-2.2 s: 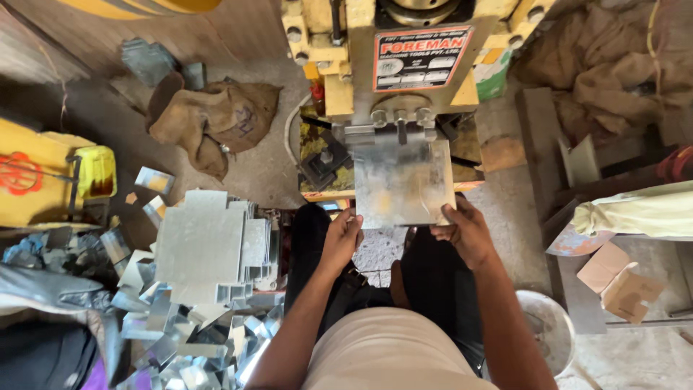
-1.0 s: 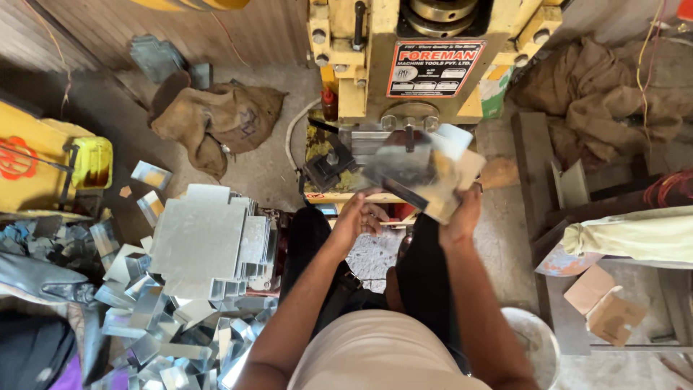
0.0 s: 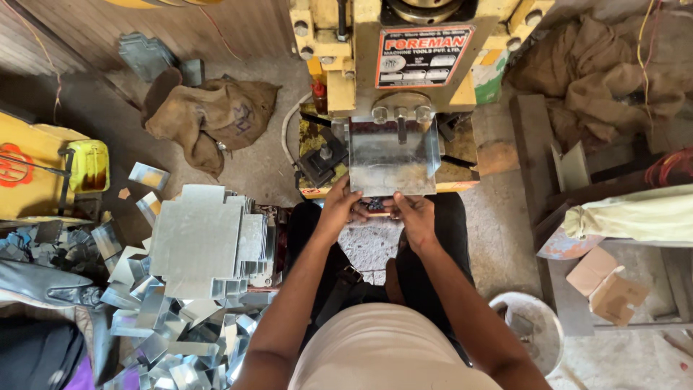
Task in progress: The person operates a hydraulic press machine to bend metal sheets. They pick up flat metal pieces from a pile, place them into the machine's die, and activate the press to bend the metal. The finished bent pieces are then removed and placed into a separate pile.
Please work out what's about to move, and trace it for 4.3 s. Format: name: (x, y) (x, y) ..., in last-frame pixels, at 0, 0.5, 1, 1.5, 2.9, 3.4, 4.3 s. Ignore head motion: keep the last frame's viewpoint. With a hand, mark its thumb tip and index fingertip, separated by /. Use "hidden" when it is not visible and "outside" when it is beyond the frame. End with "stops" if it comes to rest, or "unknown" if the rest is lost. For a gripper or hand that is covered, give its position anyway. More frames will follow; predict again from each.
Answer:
notched shiny metal sheet: (392, 160) (395, 147) (416, 180) (396, 150) (400, 185) (167, 312) hidden
notched shiny metal sheet: (196, 241) (196, 241) (196, 241) (196, 241) (196, 241) (196, 241) (256, 232)
left hand: (359, 191)/(356, 176) (387, 192)/(386, 186) (396, 202)/(406, 207) (364, 190)/(348, 163) (367, 238)/(359, 214) (300, 218)/(299, 218) (237, 245)/(228, 241)
right hand: (396, 193)/(391, 197) (408, 190)/(397, 191) (478, 176)/(438, 167) (413, 185)/(438, 154) (443, 188)/(446, 179) (318, 249)/(306, 242) (401, 228)/(393, 222)

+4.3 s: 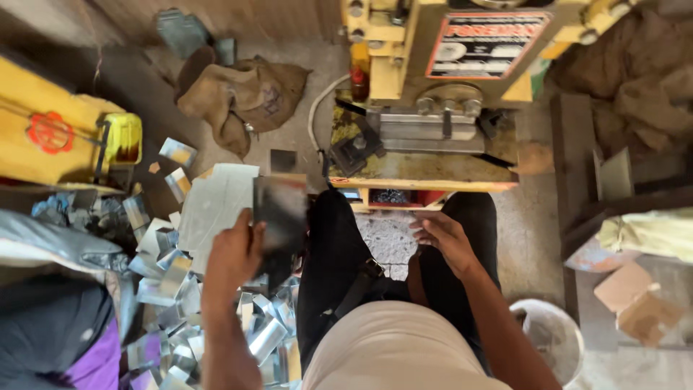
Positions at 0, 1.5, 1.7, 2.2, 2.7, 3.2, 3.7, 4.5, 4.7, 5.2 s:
notched shiny metal sheet: (279, 214) (430, 162) (438, 156) (421, 177) (419, 160) (426, 149) (443, 154) (421, 149) (420, 150) (426, 138)
left hand: (261, 225)/(252, 220) (358, 163)/(387, 167) (363, 171)/(395, 166) (390, 199)/(392, 178) (377, 191)/(381, 189) (352, 175)/(377, 178) (375, 178)/(404, 183) (392, 192)/(402, 191) (398, 205)/(407, 208) (425, 153)/(425, 174)
right hand: (425, 222)/(415, 216) (499, 150)/(471, 144) (479, 168)/(477, 150) (491, 194)/(490, 182) (458, 194)/(467, 170) (505, 171)/(464, 169) (482, 174)/(481, 160) (434, 182)/(424, 188) (433, 182)/(424, 187) (476, 176)/(439, 177)

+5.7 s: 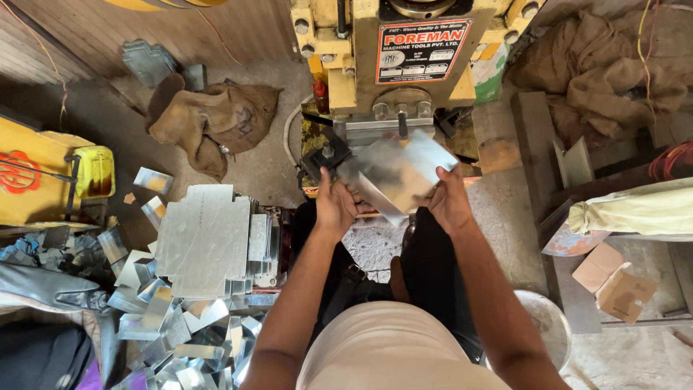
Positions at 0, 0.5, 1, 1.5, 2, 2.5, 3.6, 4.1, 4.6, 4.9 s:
notched shiny metal sheet: (398, 175) (393, 147) (398, 146) (412, 173) (274, 223) hidden hidden hidden hidden hidden
notched shiny metal sheet: (204, 241) (204, 241) (204, 241) (204, 241) (204, 241) (196, 245) (398, 196) (397, 176) (399, 156) (403, 175)
left hand: (322, 170)/(365, 171) (364, 176)/(348, 152) (365, 170)/(344, 159) (380, 211)/(367, 192) (364, 257)/(360, 248) (191, 227)/(157, 227) (358, 189)/(356, 182) (355, 198)/(361, 196) (328, 188)/(353, 191) (339, 193)/(369, 190)
right hand: (439, 170)/(436, 151) (417, 170)/(437, 142) (421, 168)/(444, 144) (455, 180)/(460, 163) (337, 235)/(321, 232) (358, 226)/(346, 223) (428, 221)/(424, 207) (437, 193)/(437, 180) (479, 178)/(455, 166) (447, 174)/(438, 167)

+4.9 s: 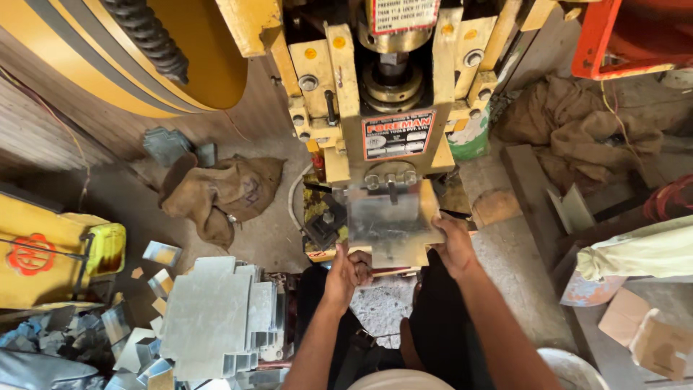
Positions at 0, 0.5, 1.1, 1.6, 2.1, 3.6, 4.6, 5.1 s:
notched shiny metal sheet: (392, 224) (403, 229) (393, 216) (402, 208) (417, 213) (407, 230) (392, 194) (391, 199)
left hand: (333, 244)/(363, 239) (380, 255)/(376, 231) (355, 254)/(358, 255) (332, 242)/(355, 247) (363, 245)/(384, 243) (386, 245)/(397, 260) (367, 223)/(349, 200) (363, 218)/(339, 207)
right hand: (436, 220)/(427, 213) (450, 266)/(445, 260) (438, 246)/(441, 223) (471, 224)/(441, 219) (446, 228)/(442, 217) (466, 235)/(429, 233) (421, 218)/(435, 202) (417, 216)/(438, 199)

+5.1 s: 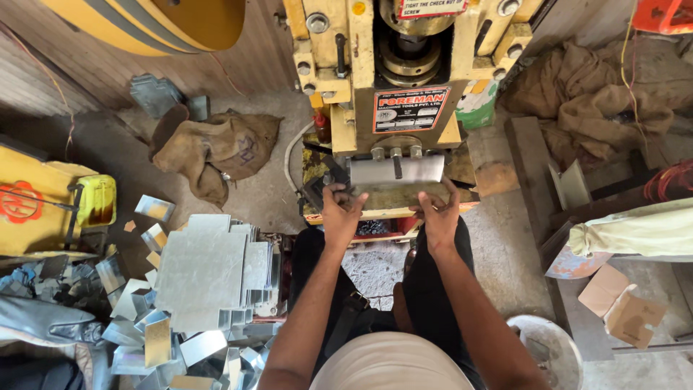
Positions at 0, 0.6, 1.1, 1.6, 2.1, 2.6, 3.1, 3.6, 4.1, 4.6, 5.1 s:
notched shiny metal sheet: (396, 177) (397, 224) (355, 236) (120, 324) (123, 306) (127, 284) (131, 259) stops
notched shiny metal sheet: (200, 272) (200, 272) (200, 272) (200, 272) (182, 307) (326, 240) (394, 214) (392, 202) (400, 185) (403, 197) (405, 212)
left hand: (366, 195)/(342, 184) (368, 263)/(358, 237) (351, 272)/(340, 254) (243, 245)/(223, 239) (156, 299)/(129, 316) (278, 222)/(279, 233) (361, 240)/(359, 229) (350, 223)/(356, 222) (329, 219)/(354, 221) (363, 237)/(395, 233) (366, 231)/(368, 225)
right hand: (421, 195)/(443, 179) (450, 209)/(447, 203) (404, 246)/(410, 220) (337, 278)/(329, 278) (385, 270)/(377, 267) (387, 291)/(377, 253) (438, 246)/(436, 224) (451, 219)/(441, 206) (477, 200)/(446, 195) (426, 261)/(411, 239) (457, 231)/(465, 209)

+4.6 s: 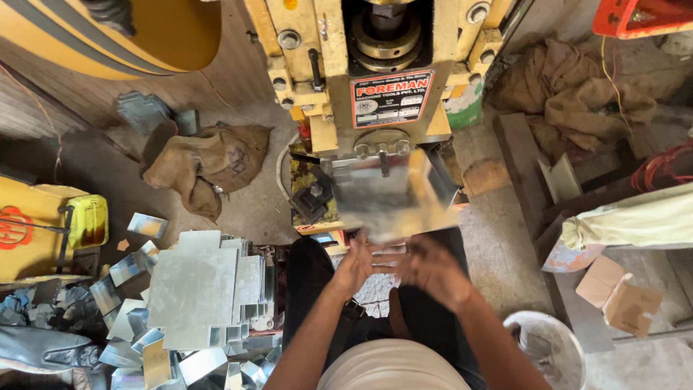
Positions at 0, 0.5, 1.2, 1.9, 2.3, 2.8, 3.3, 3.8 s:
notched shiny metal sheet: (392, 197) (397, 212) (382, 199) (381, 195) (378, 199) (380, 194) (380, 179) (392, 224)
left hand: (355, 239)/(386, 234) (358, 233)/(360, 227) (334, 225)/(350, 226) (324, 226)/(339, 214) (353, 230)/(351, 217) (363, 245)/(368, 240) (387, 190)/(394, 206) (313, 219)/(345, 216)
right hand: (417, 260)/(402, 239) (447, 229)/(455, 206) (438, 200)/(431, 212) (427, 189)/(420, 185) (393, 232)/(387, 232) (396, 223)/(391, 228) (443, 216)/(414, 221) (446, 208)/(426, 190)

